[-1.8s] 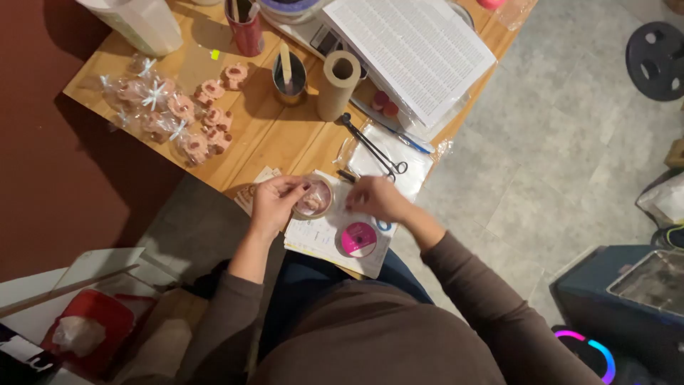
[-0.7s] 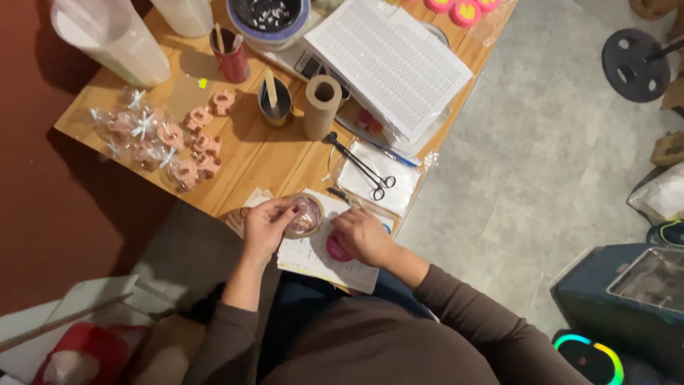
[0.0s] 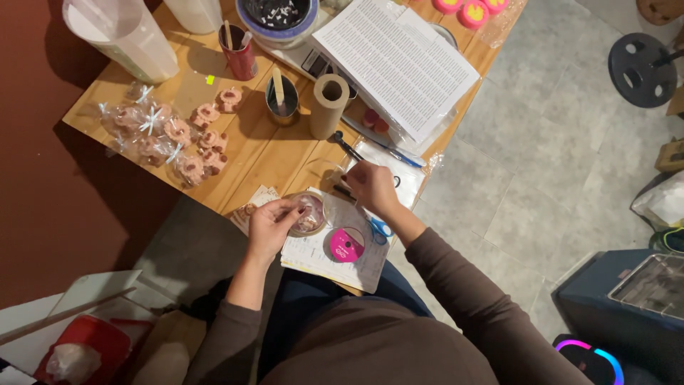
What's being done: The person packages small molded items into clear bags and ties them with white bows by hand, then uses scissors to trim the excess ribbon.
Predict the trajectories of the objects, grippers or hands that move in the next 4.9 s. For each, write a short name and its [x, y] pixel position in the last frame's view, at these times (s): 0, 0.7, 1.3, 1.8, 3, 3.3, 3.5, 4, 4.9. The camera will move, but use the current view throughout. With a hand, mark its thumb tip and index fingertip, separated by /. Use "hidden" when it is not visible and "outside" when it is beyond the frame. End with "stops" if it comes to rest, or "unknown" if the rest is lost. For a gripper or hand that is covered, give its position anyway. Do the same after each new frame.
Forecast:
thin white ribbon piece: [341, 174] [317, 199] [305, 193] [298, 190] [308, 185] [317, 180] [309, 188] [302, 189] [306, 194]
left hand: [298, 211]/[299, 205] [306, 214]/[310, 204] [299, 193]/[295, 186] [273, 196]/[271, 191] [302, 198]/[283, 175] [300, 194]/[300, 188] [291, 188]/[301, 188] [289, 185]/[295, 179] [305, 203]/[290, 186]
right hand: [349, 178]/[352, 178] [316, 193]/[314, 198] [312, 196]/[316, 196] [315, 188]/[321, 192] [319, 187]/[318, 187] [336, 176]/[339, 164] [328, 193]/[323, 167] [313, 188]/[309, 185] [309, 192]/[303, 197]

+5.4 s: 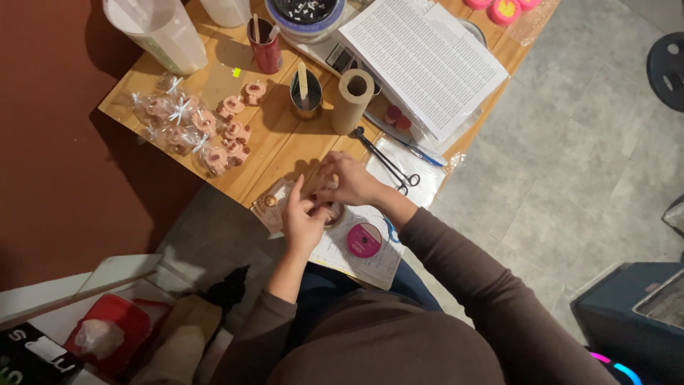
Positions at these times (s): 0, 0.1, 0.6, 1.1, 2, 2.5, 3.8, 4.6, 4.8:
thin white ribbon piece: [320, 195] [319, 193] [327, 190] [324, 188] [326, 188] [322, 189] [318, 144] [324, 190] [323, 190]
left hand: [327, 207]/[300, 175] [328, 207]/[296, 176] [322, 200]/[321, 190] [318, 196]/[317, 182] [287, 188]/[288, 181] [288, 193]/[286, 187] [299, 143]/[313, 149] [298, 193]/[294, 192] [304, 195]/[299, 189]
right hand: [321, 196]/[318, 186] [318, 190]/[315, 183] [333, 187]/[337, 183] [334, 187]/[333, 183] [357, 192]/[358, 197] [349, 218]/[355, 208] [356, 155]/[360, 155] [354, 188]/[349, 186] [355, 187]/[344, 183]

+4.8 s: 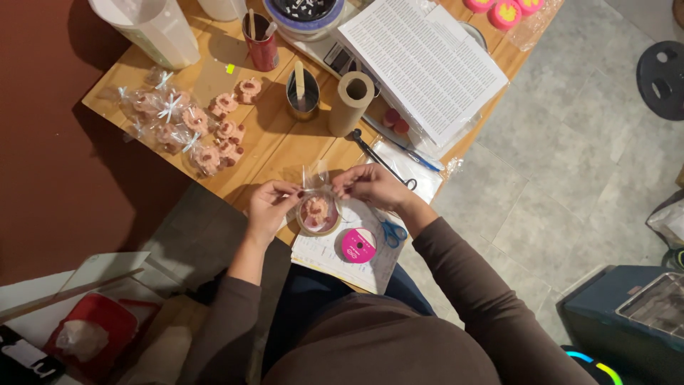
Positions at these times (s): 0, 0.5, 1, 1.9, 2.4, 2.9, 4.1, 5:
left hand: [296, 195]/[291, 189] [303, 197]/[304, 183] [307, 199]/[305, 173] [305, 195]/[307, 189] [306, 197]/[305, 188] [306, 200]/[303, 182] stops
right hand: [349, 188]/[337, 184] [327, 185]/[325, 182] [324, 184]/[324, 182] [322, 190]/[315, 186] [323, 197]/[315, 189] [328, 201]/[318, 194] [324, 199]/[323, 190] [317, 180]/[324, 168]

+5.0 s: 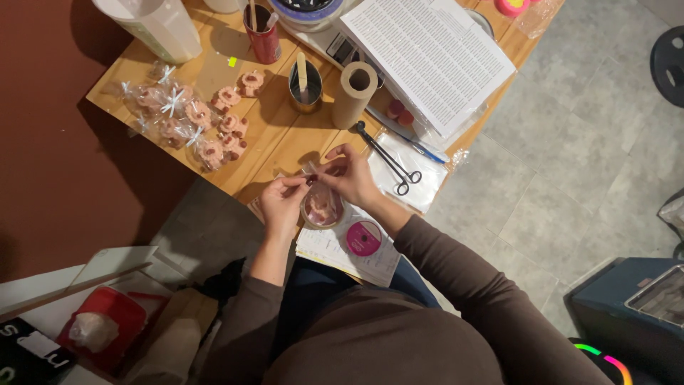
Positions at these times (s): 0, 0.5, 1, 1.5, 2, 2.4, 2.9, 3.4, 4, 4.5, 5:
left hand: [306, 185]/[303, 180] [305, 184]/[302, 180] [307, 186]/[304, 181] [306, 185]/[302, 181] [301, 183]/[293, 175] [303, 169]/[304, 164] [299, 169]/[300, 162] [299, 174]/[300, 162] [303, 189]/[301, 184] [295, 188]/[293, 184] [286, 191]/[285, 189]
right hand: [319, 175]/[327, 163] [324, 170]/[323, 172] [318, 165]/[316, 166] [335, 170]/[333, 164] [330, 177]/[332, 179] [328, 180]/[330, 180] [328, 180]/[331, 181] [327, 180]/[330, 181] [329, 179]/[330, 180] [330, 175]/[332, 177] [338, 171]/[342, 174]

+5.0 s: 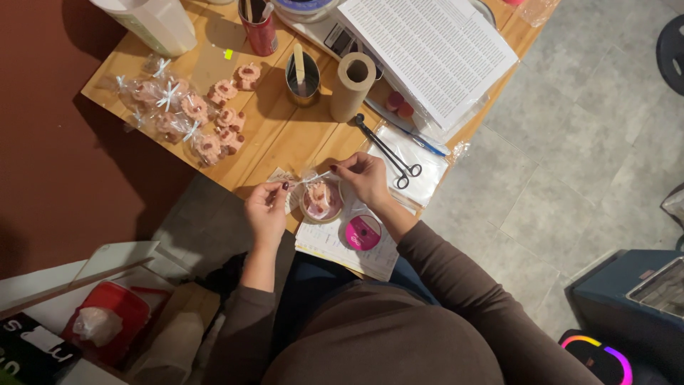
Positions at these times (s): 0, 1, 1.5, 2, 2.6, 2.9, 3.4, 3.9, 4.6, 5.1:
left hand: [284, 187]/[283, 185] [305, 197]/[285, 162] [312, 188]/[299, 167] [314, 190]/[300, 170] [305, 180]/[303, 176] [297, 181]/[292, 178] [312, 188]/[297, 173] [315, 188]/[304, 164] [305, 174]/[302, 169] [303, 174]/[298, 164]
right hand: [336, 166]/[340, 169] [310, 187]/[305, 175] [315, 168]/[317, 175] [311, 176]/[310, 172] [333, 192]/[332, 183] [341, 182]/[344, 179] [334, 179]/[333, 171] [317, 167]/[312, 160] [334, 183]/[335, 180] [337, 178]/[342, 174]

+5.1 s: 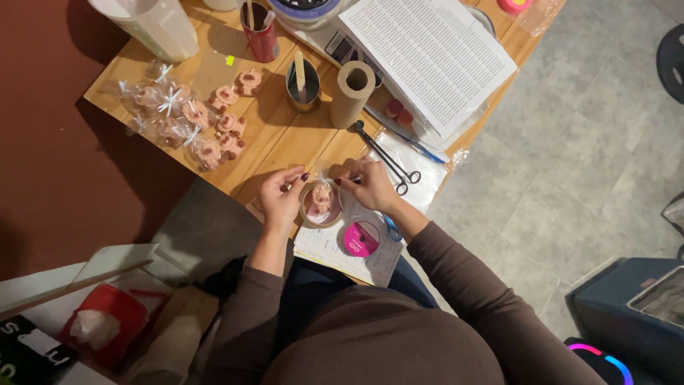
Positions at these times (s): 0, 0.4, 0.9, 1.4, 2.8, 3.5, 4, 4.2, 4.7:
left hand: [306, 176]/[301, 167] [302, 176]/[304, 173] [285, 164]/[285, 156] [308, 174]/[294, 166] [304, 179]/[305, 178] [320, 189]/[318, 181] [312, 188]/[313, 180] [310, 186]/[314, 179] [315, 193]/[309, 180]
right hand: [340, 181]/[345, 177] [341, 180]/[346, 178] [355, 164]/[352, 167] [342, 182]/[333, 175] [347, 181]/[340, 176] [334, 193]/[325, 188] [327, 186]/[321, 178] [326, 184]/[320, 178] [320, 184]/[319, 179]

